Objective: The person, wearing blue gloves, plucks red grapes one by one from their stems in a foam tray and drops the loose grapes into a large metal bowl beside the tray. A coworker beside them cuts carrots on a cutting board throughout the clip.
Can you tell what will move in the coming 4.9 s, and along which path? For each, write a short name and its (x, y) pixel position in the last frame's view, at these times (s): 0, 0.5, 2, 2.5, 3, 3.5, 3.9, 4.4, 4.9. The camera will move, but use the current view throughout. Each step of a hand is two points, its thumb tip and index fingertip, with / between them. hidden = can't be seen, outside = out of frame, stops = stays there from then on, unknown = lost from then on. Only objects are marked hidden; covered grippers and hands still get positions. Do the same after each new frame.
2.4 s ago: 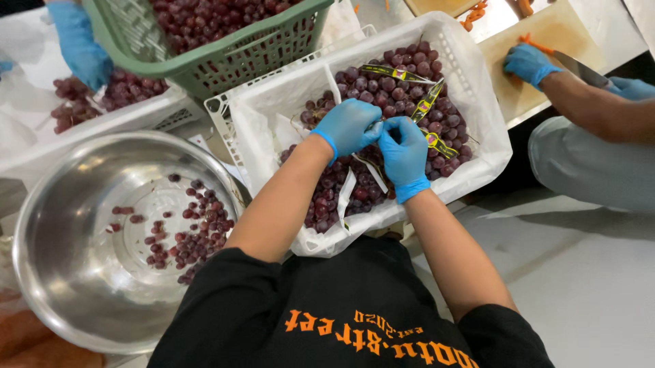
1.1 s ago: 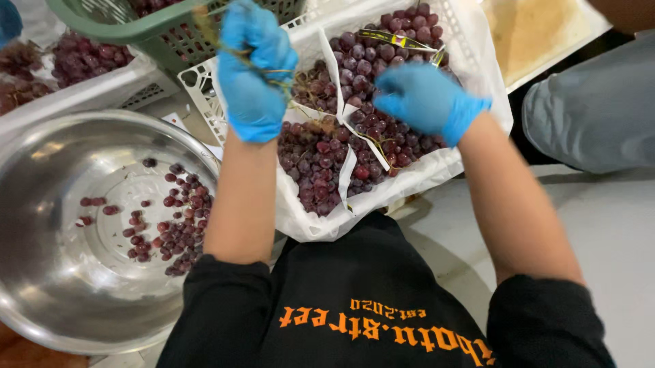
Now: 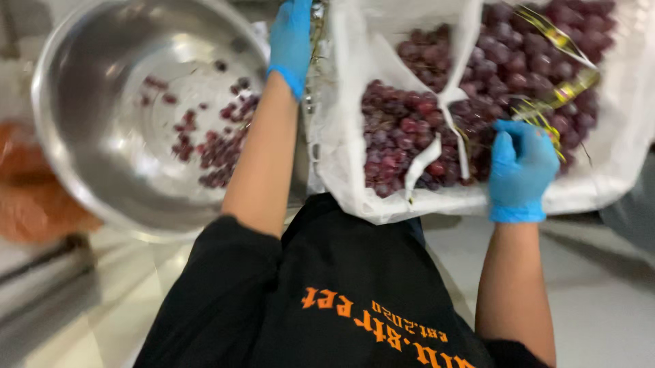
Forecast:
bunch of red grapes: hidden hidden (525, 30) (473, 47) (477, 46) (467, 48) (471, 43) (466, 47) (471, 46)
right hand: (504, 135)/(502, 131) (474, 149)/(486, 133) (546, 42)/(556, 15) (480, 55)/(489, 26) (482, 49)/(490, 34) (489, 50)/(496, 44) (484, 50)/(494, 27) (478, 53)/(485, 46) (520, 44)/(525, 44)

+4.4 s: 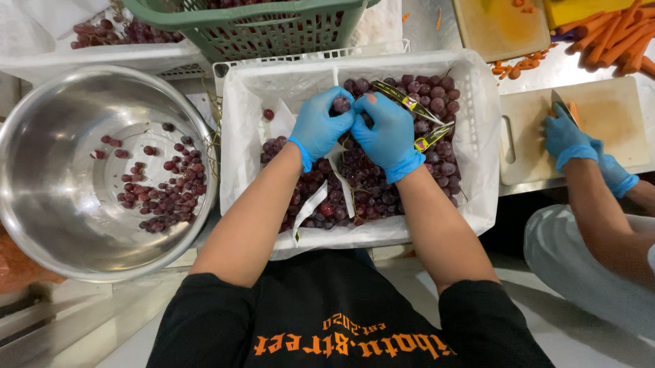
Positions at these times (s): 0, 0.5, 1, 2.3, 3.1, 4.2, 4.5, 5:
bunch of red grapes: (349, 110) (350, 110) (353, 107) (354, 94) (345, 99) (320, 100) (315, 95) (312, 111)
left hand: (354, 113)/(351, 107) (347, 106)/(343, 97) (344, 105)/(342, 101) (350, 83)/(359, 89) (345, 104)/(343, 100) (300, 58)/(317, 68) (287, 56)/(303, 65) (287, 68)/(300, 79)
right hand: (356, 115)/(358, 110) (383, 108)/(383, 109) (384, 103)/(374, 79) (362, 76)/(364, 51) (349, 108)/(350, 95) (353, 81)/(346, 85) (322, 105)/(330, 85) (319, 111)/(321, 112)

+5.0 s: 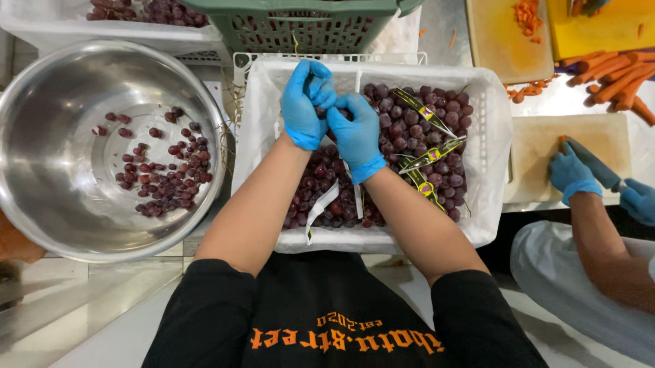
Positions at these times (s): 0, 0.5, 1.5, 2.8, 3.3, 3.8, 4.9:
bunch of red grapes: (325, 109) (350, 101) (325, 115) (348, 92) (343, 94) (356, 105) (349, 93)
left hand: (307, 65)/(319, 77) (344, 84)/(352, 94) (330, 78)/(331, 80) (345, 89)/(353, 82) (350, 98)/(347, 91) (359, 109)/(358, 112) (359, 100)/(355, 92)
right hand: (332, 110)/(334, 111) (341, 100)/(352, 92) (338, 119)/(338, 123) (357, 95)/(362, 87) (353, 98)/(357, 93) (374, 121)/(375, 116) (362, 101)/(362, 90)

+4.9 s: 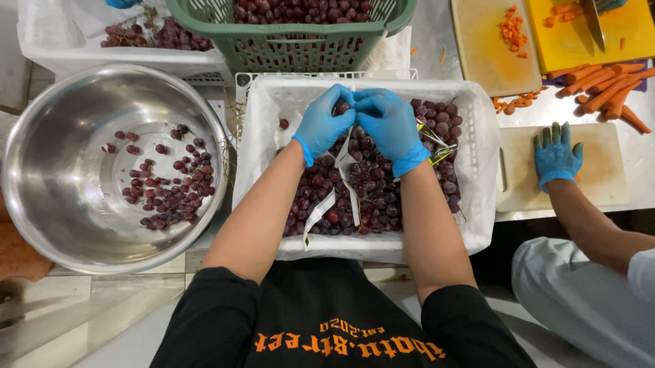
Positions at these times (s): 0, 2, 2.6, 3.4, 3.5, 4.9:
bunch of red grapes: hidden (306, 169) (306, 169) (306, 169) (312, 167) (340, 138)
left hand: (354, 114)/(351, 107) (329, 88)/(325, 86) (313, 196)/(302, 185) (305, 178)/(296, 147) (305, 179)/(300, 150) (342, 123)/(350, 129)
right hand: (357, 115)/(356, 104) (328, 160)/(328, 153) (316, 163)/(318, 165) (322, 159)/(323, 160) (326, 160)/(327, 160) (368, 136)/(368, 102)

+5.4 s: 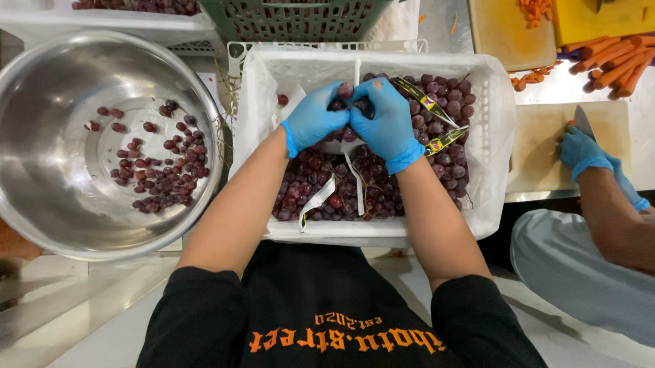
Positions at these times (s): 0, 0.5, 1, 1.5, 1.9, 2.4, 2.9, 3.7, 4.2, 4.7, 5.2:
bunch of red grapes: (346, 108) (348, 107) (343, 103) (345, 104) (341, 108) (327, 105) (340, 105) (350, 98) (347, 111) (356, 98) (350, 102)
left hand: (349, 110)/(356, 102) (346, 110)/(344, 106) (347, 104)/(342, 101) (350, 109)/(343, 102) (344, 106)/(341, 108) (326, 76)/(326, 82) (340, 87)/(339, 89) (342, 101)/(344, 88) (346, 132)/(347, 105) (344, 97)/(350, 78) (348, 110)/(349, 97)
right hand: (354, 108)/(357, 96) (351, 113)/(357, 109) (363, 97)/(361, 81) (352, 101)/(351, 100) (428, 70)/(421, 80) outside (347, 104)/(348, 79) (355, 100)/(358, 80) (350, 109)/(356, 108) (361, 102)/(363, 97) (354, 108)/(356, 104)

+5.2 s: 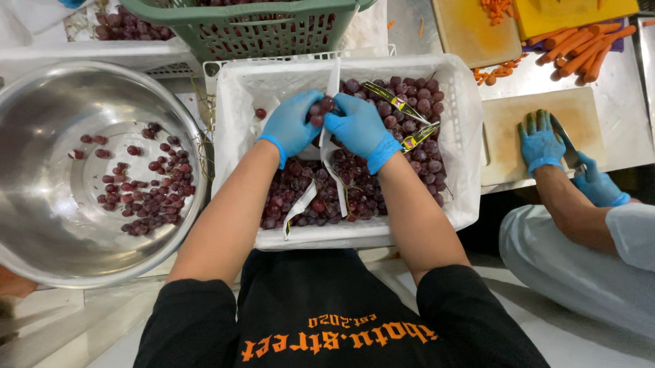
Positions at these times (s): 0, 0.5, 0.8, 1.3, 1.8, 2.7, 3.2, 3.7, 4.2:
bunch of red grapes: (321, 110) (321, 103) (321, 104) (321, 98) (315, 97) (315, 110) (296, 109) (268, 92) (290, 80)
left hand: (323, 118)/(322, 106) (326, 112)/(317, 109) (317, 103)/(319, 106) (320, 103)/(314, 98) (317, 96)/(319, 93) (321, 104)/(325, 103) (292, 79)/(300, 88) (251, 62)/(262, 77) (295, 79)/(293, 67)
right hand: (328, 116)/(330, 111) (326, 106)/(330, 111) (347, 88)/(348, 85) (328, 105)/(334, 99) (325, 103)/(327, 100) (326, 114)/(327, 103) (325, 105)/(323, 106) (379, 26)/(365, 37) (289, 77)/(286, 60)

